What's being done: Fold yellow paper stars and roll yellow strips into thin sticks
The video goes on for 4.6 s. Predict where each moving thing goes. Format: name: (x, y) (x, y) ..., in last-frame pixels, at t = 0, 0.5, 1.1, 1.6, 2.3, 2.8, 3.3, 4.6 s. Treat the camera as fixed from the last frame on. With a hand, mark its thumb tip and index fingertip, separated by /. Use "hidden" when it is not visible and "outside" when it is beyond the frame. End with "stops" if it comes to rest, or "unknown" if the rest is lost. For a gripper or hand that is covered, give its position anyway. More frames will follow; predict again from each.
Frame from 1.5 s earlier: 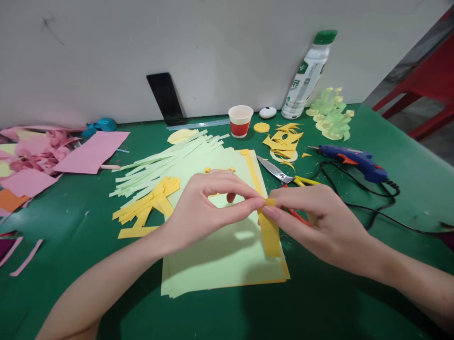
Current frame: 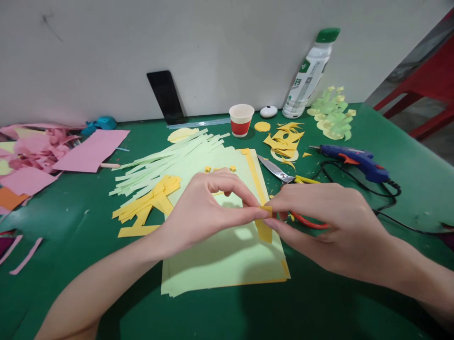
yellow paper strip: (264, 225) (264, 216) (261, 224) (259, 240) (256, 224) (258, 221) (252, 225) (251, 234)
left hand: (268, 212)/(259, 218) (269, 222)/(255, 220) (271, 231)/(249, 228) (270, 229)/(253, 233) (270, 215)/(275, 218) (264, 209)/(269, 222) (264, 208)/(263, 212) (267, 216)/(260, 214)
right hand: (264, 216)/(264, 222) (274, 211)/(274, 221) (268, 224)/(269, 231) (282, 196)/(286, 211) (268, 200)/(274, 212) (264, 203)/(267, 212) (278, 204)/(287, 198) (300, 161)/(300, 162)

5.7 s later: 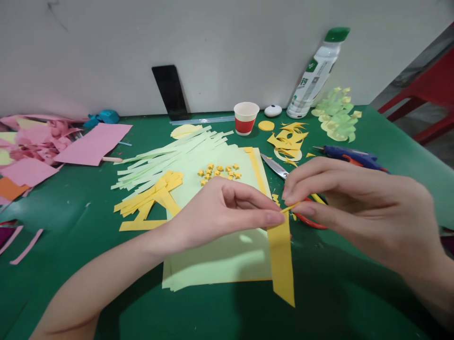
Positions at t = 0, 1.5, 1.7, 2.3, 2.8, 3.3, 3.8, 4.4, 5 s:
yellow paper strip: (281, 253) (290, 240) (291, 241) (292, 241) (292, 241) (295, 243) (295, 249) (293, 249) (306, 253)
left hand: (285, 226)/(286, 228) (258, 195)/(269, 210) (255, 198)/(263, 218) (258, 197)/(266, 218) (257, 200)/(261, 222) (255, 197)/(262, 222) (266, 206)/(272, 220) (260, 202)/(267, 219) (276, 210)/(282, 217)
right hand: (286, 202)/(288, 209) (290, 197)/(291, 203) (293, 196)/(294, 203) (294, 196)/(293, 203) (295, 198)/(295, 205) (290, 190)/(292, 201) (282, 196)/(283, 206) (284, 196)/(286, 210) (283, 199)/(294, 218)

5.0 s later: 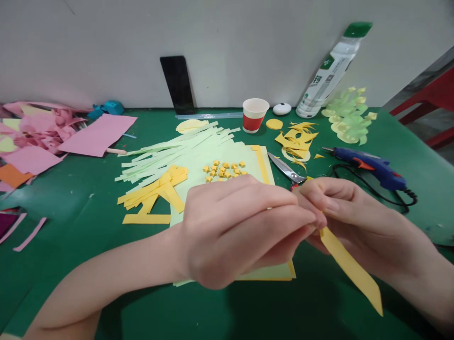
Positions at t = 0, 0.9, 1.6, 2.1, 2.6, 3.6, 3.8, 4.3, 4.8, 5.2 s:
yellow paper strip: (348, 263) (357, 255) hidden hidden hidden (310, 208) (308, 199) (305, 203) (283, 203) (279, 203)
left hand: (306, 213)/(316, 221) (283, 215)/(263, 236) (317, 263)/(310, 288) (309, 250)/(308, 290) (304, 250)/(303, 292) (262, 189)/(285, 187) (249, 198)/(250, 214) (278, 180)/(286, 184) (283, 185)/(288, 187) (287, 189)/(285, 194)
right hand: (315, 201)/(331, 222) (329, 191)/(341, 212) unknown

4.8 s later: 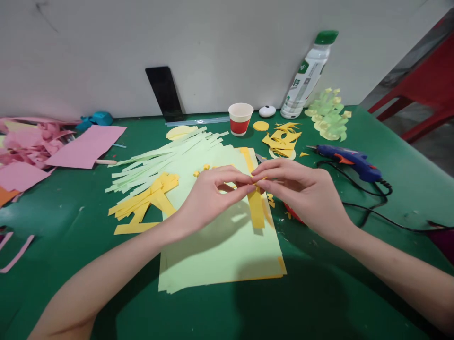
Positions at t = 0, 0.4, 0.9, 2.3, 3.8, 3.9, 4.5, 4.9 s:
yellow paper strip: (256, 203) (254, 204) (255, 220) (275, 161) (255, 201) (262, 193) (274, 238) (268, 236)
left hand: (256, 187)/(261, 188) (259, 190)/(259, 194) (264, 200)/(265, 201) (263, 213)/(257, 225) (250, 178)/(256, 178) (263, 195)/(265, 204) (270, 223)/(276, 229) (271, 232)/(262, 223)
right hand: (258, 183)/(253, 187) (257, 188)/(261, 191) (263, 187)/(258, 197) (295, 152)/(293, 152) (264, 197)/(268, 198) (260, 198)/(264, 199) (272, 212)/(274, 218) (268, 213)/(263, 211)

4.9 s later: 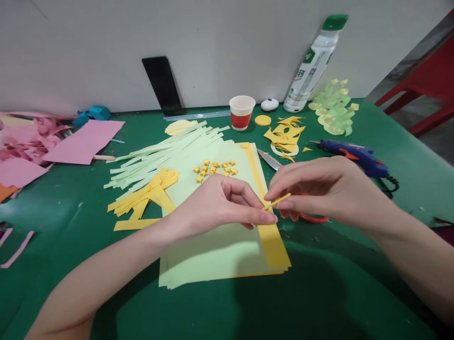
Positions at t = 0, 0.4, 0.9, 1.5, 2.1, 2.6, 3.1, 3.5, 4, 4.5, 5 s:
yellow paper strip: (272, 234) (279, 236) (278, 215) (274, 224) (258, 204) (338, 136) (289, 178) (279, 206) (264, 204) (267, 204) (269, 213)
left hand: (275, 230)/(266, 221) (279, 221)/(288, 224) (277, 218)/(267, 209) (282, 235)/(270, 224) (263, 190)/(257, 205) (225, 149)/(278, 150) (248, 159)/(251, 126) (267, 182)/(276, 197) (266, 196)/(274, 205) (270, 196)/(262, 212) (274, 204)/(252, 221)
right hand: (272, 210)/(267, 208) (268, 205)/(268, 216) (267, 187)/(262, 188) (269, 221)/(265, 227) (264, 201)/(266, 212) (325, 159)/(315, 185) (285, 174)/(306, 204) (276, 201)/(295, 237) (268, 211)/(271, 224) (269, 213)/(279, 223) (277, 218)/(284, 232)

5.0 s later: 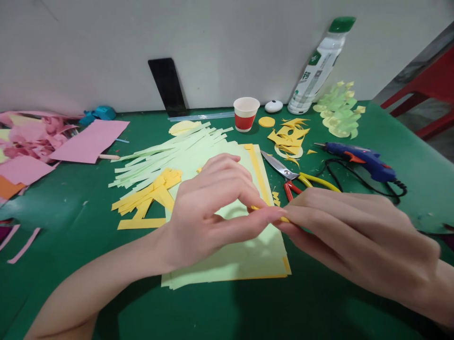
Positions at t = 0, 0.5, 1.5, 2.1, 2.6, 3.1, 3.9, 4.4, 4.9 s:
yellow paper strip: (278, 217) (276, 218) (285, 200) (294, 192) (298, 190) (293, 202) (287, 217) (291, 218) (298, 221)
left hand: (285, 209)/(261, 225) (273, 203)/(241, 232) (274, 191)/(254, 223) (268, 186)/(255, 209) (267, 188)/(254, 206) (285, 210)/(288, 196) (283, 226)/(289, 228) (285, 222)/(285, 230) (291, 233)/(292, 222)
right hand: (286, 222)/(293, 236) (289, 225)/(289, 234) (317, 209)/(306, 219) (327, 194)/(328, 213) unknown

